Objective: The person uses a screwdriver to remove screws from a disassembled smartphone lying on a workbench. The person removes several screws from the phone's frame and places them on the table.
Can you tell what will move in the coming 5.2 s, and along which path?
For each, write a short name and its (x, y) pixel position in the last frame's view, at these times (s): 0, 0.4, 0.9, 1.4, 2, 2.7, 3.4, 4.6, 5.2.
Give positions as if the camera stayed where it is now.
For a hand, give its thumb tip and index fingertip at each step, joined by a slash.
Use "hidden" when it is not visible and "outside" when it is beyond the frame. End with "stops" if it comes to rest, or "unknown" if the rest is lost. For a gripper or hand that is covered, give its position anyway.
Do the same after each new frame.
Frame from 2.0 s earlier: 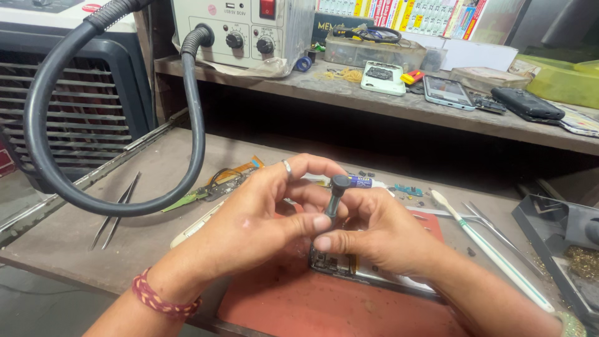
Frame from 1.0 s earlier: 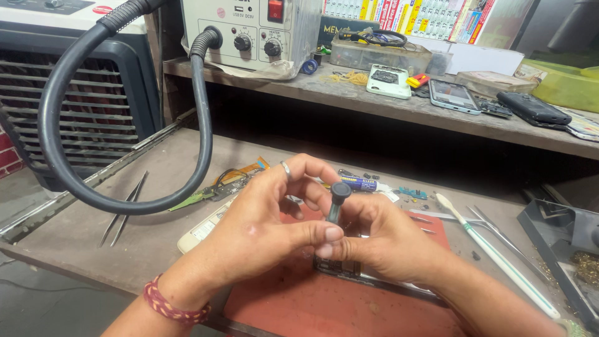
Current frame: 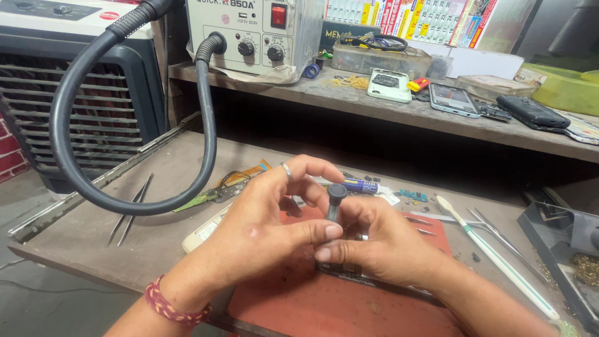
black and blue precision screwdriver: (331, 220) (333, 223) (334, 223) (333, 218) (330, 216) (332, 221) (333, 213) (350, 197) (347, 196)
left hand: (336, 232)/(340, 183) (324, 226)/(346, 188) (342, 241)/(344, 184) (325, 224)/(346, 184) (331, 225)/(341, 179) (337, 232)/(346, 167) (335, 229)/(346, 162) (309, 268)/(311, 261) (311, 269)/(312, 266)
right hand: (318, 255)/(334, 245) (328, 253)/(340, 247) (319, 254)/(308, 220) (331, 248)/(325, 235) (325, 249)/(335, 238) (318, 257)/(318, 240) (319, 245)/(327, 234) (332, 209)/(330, 203) (327, 210)/(321, 204)

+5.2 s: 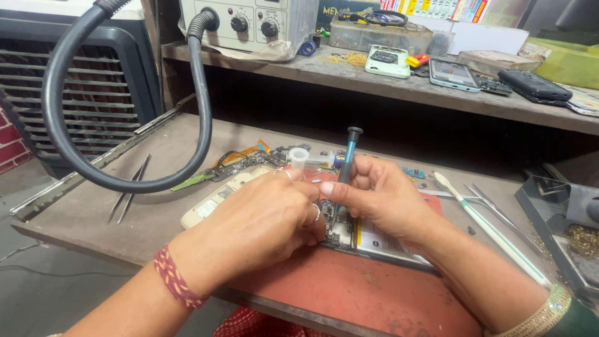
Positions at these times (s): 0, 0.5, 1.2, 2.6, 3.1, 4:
black and blue precision screwdriver: (344, 175) (345, 177) (339, 184) (336, 184) (334, 187) (331, 189)
left hand: (309, 245)/(310, 243) (302, 238)/(307, 233) (314, 233)/(313, 228) (314, 230)/(312, 221) (311, 222)/(317, 214) (306, 236)/(318, 216)
right hand: (324, 189)/(319, 183) (325, 189)/(323, 183) (322, 199)/(312, 182) (322, 205)/(316, 196) (320, 209)/(317, 201) (316, 211)/(309, 200)

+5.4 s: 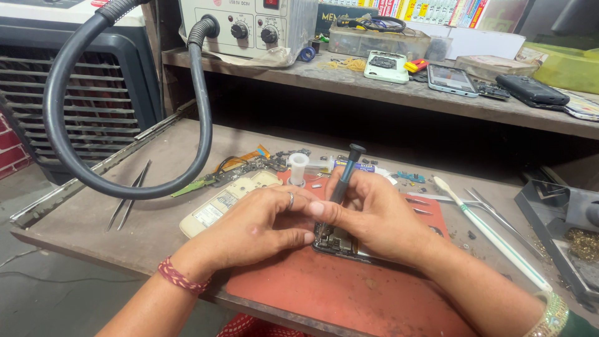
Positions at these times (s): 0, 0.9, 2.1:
right hand: (313, 207)/(329, 211) (320, 202)/(327, 199) (310, 217)/(320, 214)

